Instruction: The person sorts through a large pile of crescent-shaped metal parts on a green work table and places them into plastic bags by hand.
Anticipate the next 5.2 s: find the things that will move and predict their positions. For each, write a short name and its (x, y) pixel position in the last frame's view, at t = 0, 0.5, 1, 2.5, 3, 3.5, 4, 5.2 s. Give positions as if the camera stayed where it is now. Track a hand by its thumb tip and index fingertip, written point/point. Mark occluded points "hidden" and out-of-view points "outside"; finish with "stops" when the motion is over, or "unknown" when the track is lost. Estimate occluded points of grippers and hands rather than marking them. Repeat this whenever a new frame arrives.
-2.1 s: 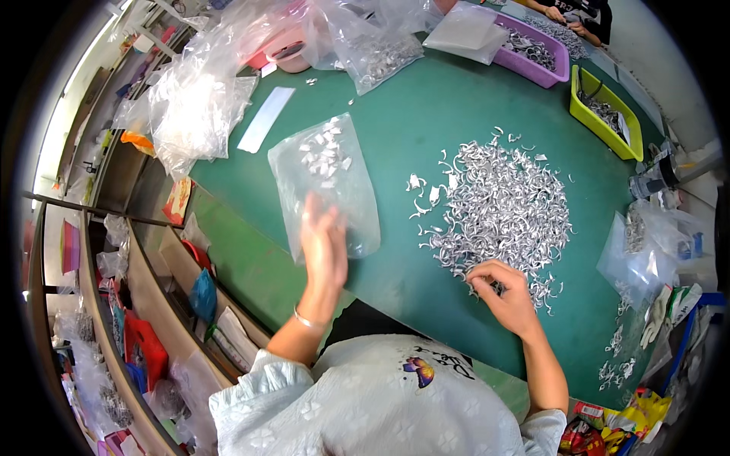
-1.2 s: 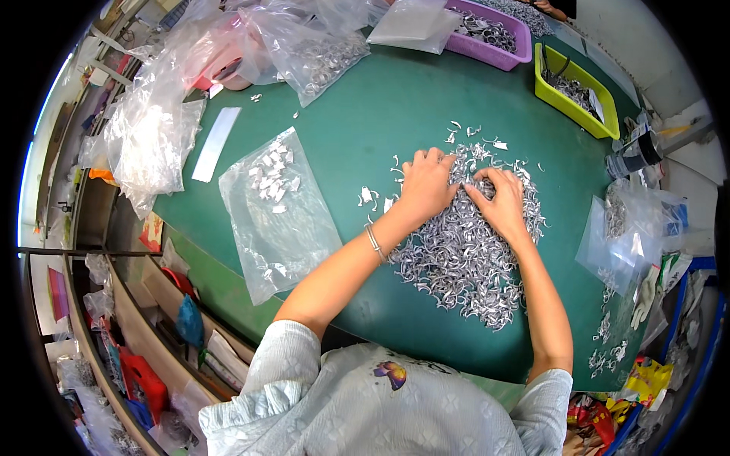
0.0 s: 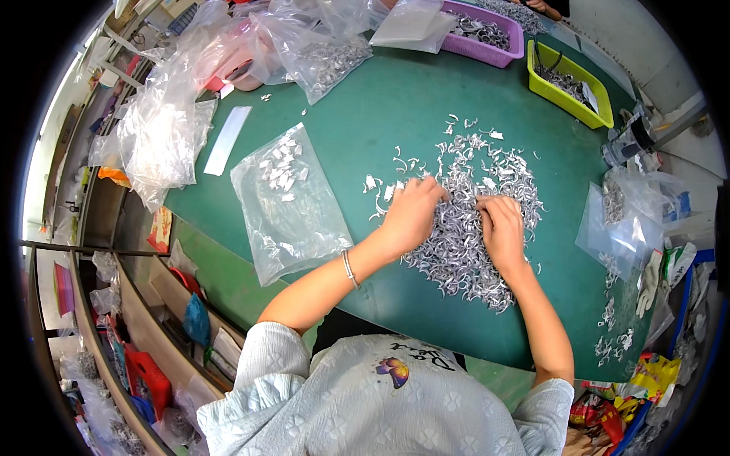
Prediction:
handful of flat metal pieces: hidden hidden hidden (417, 211) (382, 212) (365, 192) (351, 177) (446, 266)
left hand: (426, 210)/(444, 196) (419, 235)/(434, 218) (399, 197)/(400, 181) (432, 218)/(432, 207) (391, 204)/(398, 202) (389, 201)/(384, 193) (367, 183)/(360, 171) (450, 237)/(456, 253)
right hand: (483, 212)/(481, 207) (507, 227)/(501, 217) (484, 185)/(495, 184) (495, 277)/(501, 268) (506, 272)/(509, 263) (507, 268)/(505, 263) (519, 273)/(515, 266) (463, 251)/(459, 235)

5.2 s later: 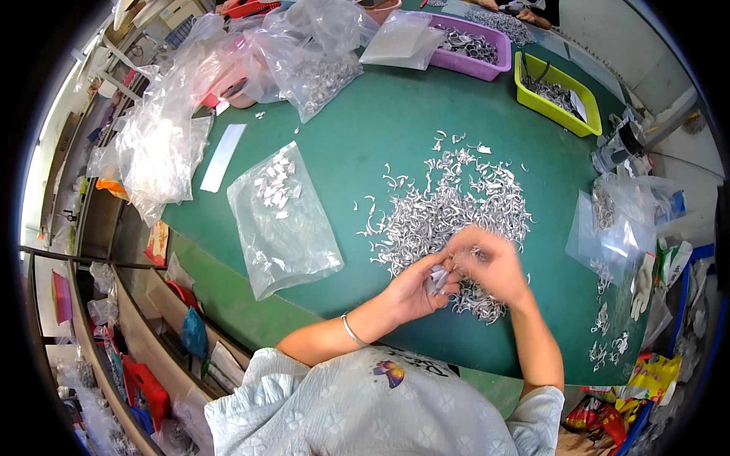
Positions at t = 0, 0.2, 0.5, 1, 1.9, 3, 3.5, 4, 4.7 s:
pile of crescent-shaped metal parts: (454, 219) (454, 219) (454, 219) (450, 227) (454, 234) (465, 244) (465, 244) (450, 237) (455, 222)
handful of flat metal pieces: (437, 279) (425, 280) (427, 285) (432, 287) (431, 298) hidden (470, 198) (452, 303) hidden
left hand: (440, 251)/(446, 267) (440, 254)/(440, 270) (435, 269)/(459, 263) (445, 268)/(463, 278) (442, 288)/(459, 278) (493, 193)/(490, 184) (482, 178)/(485, 192) (471, 278)/(476, 295) (486, 252)/(481, 249)
right hand: (452, 265)/(448, 249) (489, 159)/(493, 149) (490, 154)/(495, 151) (466, 233)/(467, 220) (508, 212)/(532, 190) (513, 179)/(514, 168) (517, 176)/(519, 173) (511, 256)/(512, 234) (516, 245)/(522, 240)

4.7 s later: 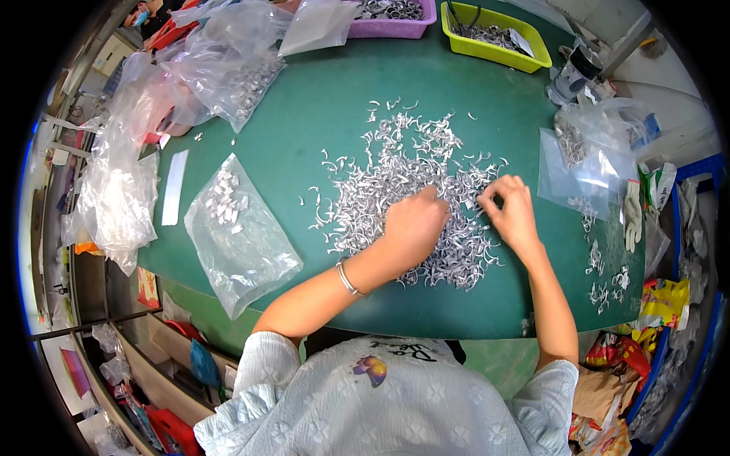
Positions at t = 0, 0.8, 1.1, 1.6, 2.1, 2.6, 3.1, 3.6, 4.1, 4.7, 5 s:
handful of flat metal pieces: hidden hidden hidden (422, 265) (411, 287) (411, 298) hidden hidden hidden hidden (409, 238)
left hand: (448, 216)/(442, 213) (440, 226)/(439, 220) (443, 228)/(437, 221) (434, 230)/(450, 247) (414, 246)/(420, 269) (425, 268)/(433, 280) (419, 254)/(421, 241) (411, 268)/(414, 260) (413, 264)/(418, 257) (420, 253)/(418, 250) (429, 237)/(426, 242)
right hand: (482, 200)/(486, 194) (486, 209)/(488, 200) (500, 212)/(499, 201) (453, 255)/(454, 239) (451, 280)/(456, 256) (461, 260)/(473, 250) (457, 256)/(466, 245) (503, 239)/(498, 233) (484, 254)/(486, 248) (508, 235)/(503, 243) (519, 229)/(509, 228)

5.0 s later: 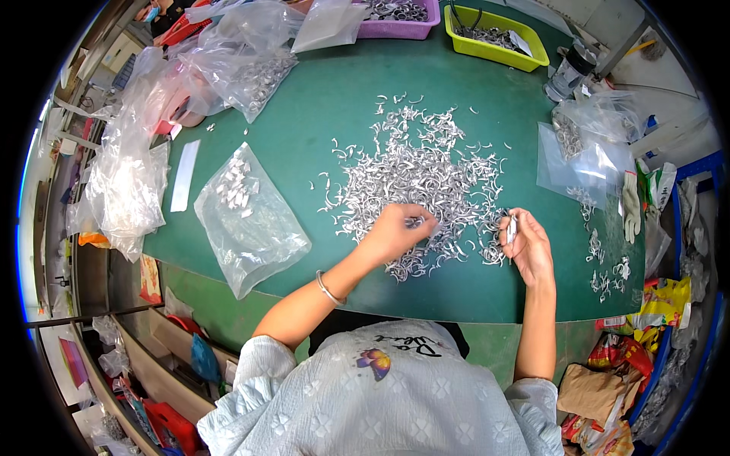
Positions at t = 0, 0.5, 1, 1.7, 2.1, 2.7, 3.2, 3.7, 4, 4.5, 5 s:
handful of flat metal pieces: (414, 221) (413, 254) (426, 302) (422, 311) (417, 309) (418, 293) (416, 294) (415, 294) (415, 294) (410, 265) (412, 263)
left hand: (433, 220)/(430, 226) (427, 236)/(441, 237) (433, 273)/(449, 283) (443, 294)/(450, 300) (437, 290)/(446, 295) (437, 274)/(448, 274) (435, 275)/(444, 274) (435, 274)/(445, 275) (434, 275)/(444, 275) (428, 247)/(435, 246) (428, 243)/(435, 241)
right hand: (519, 213)/(510, 213) (509, 219)/(505, 231) (437, 290)/(427, 280) (432, 215)/(431, 182) (468, 219)/(463, 199) (455, 203)/(457, 172) (488, 235)/(486, 225) (476, 233)/(478, 218) (501, 238)/(501, 226) (468, 208)/(475, 199) (467, 211)/(470, 201)

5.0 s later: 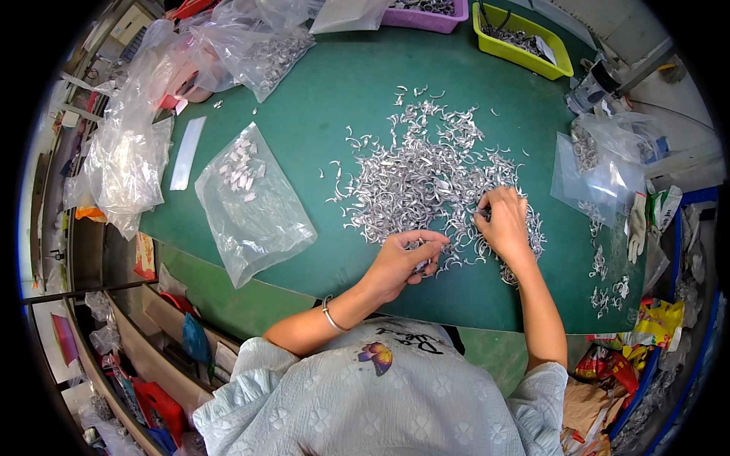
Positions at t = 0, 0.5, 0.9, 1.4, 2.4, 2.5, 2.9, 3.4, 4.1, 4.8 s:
handful of flat metal pieces: (421, 263) (425, 277) (437, 274) (441, 270) (437, 289) (433, 293) (435, 292) (437, 283) (437, 291) (438, 289)
left hand: (439, 245)/(446, 243) (443, 257)/(451, 256) (451, 251)/(462, 250) (453, 250)/(458, 256) (453, 274)/(460, 282) (449, 283)/(459, 285) (456, 286)/(463, 283) (451, 256)/(464, 262) (453, 270)/(465, 273) (456, 274)/(463, 271)
right hand: (479, 214)/(484, 205) (500, 206)/(500, 200) (475, 239)/(476, 226) (494, 228)/(492, 222) (496, 232)/(494, 222) (506, 223)/(506, 217) (496, 231)/(498, 219) (490, 235)/(495, 225) (467, 213)/(465, 206) (468, 215)/(471, 197)

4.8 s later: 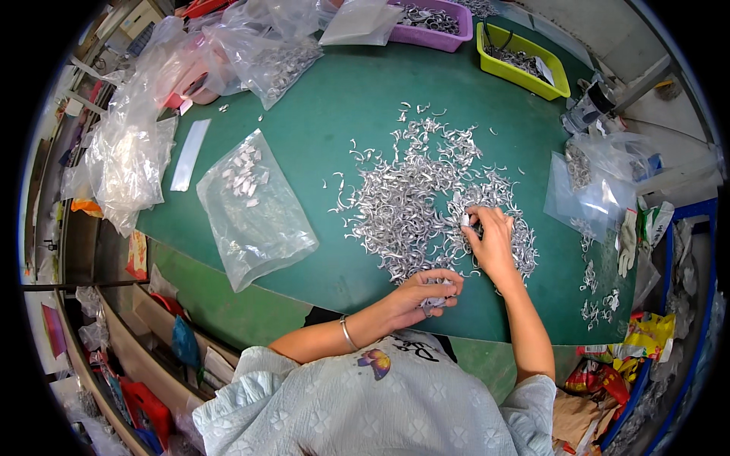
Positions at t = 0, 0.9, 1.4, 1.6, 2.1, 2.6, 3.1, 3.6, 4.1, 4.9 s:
handful of flat metal pieces: (435, 300) (436, 290) (437, 296) (440, 291) (418, 270) (352, 251) hidden hidden hidden (247, 174)
small metal scrap piece: (260, 117) (260, 117) (260, 117) (260, 117) (260, 117) (260, 117) (260, 117) (279, 117) (240, 103) (232, 106)
left hand: (453, 286)/(459, 283) (445, 266)/(459, 268) (449, 273)/(458, 279) (450, 267)/(454, 277) (442, 277)/(441, 274) (377, 257)/(380, 255) (253, 134)/(251, 132) (281, 123)/(274, 121) (258, 110)/(254, 109) (246, 145)/(257, 146)
right hand: (465, 230)/(468, 213) (463, 230)/(457, 218) (468, 229)/(474, 220) (475, 246)/(477, 240) (451, 278)/(455, 272) (409, 270)/(410, 263) (424, 292)/(424, 286) (442, 304)/(440, 296) (440, 306)/(436, 296) (435, 287)/(438, 275)

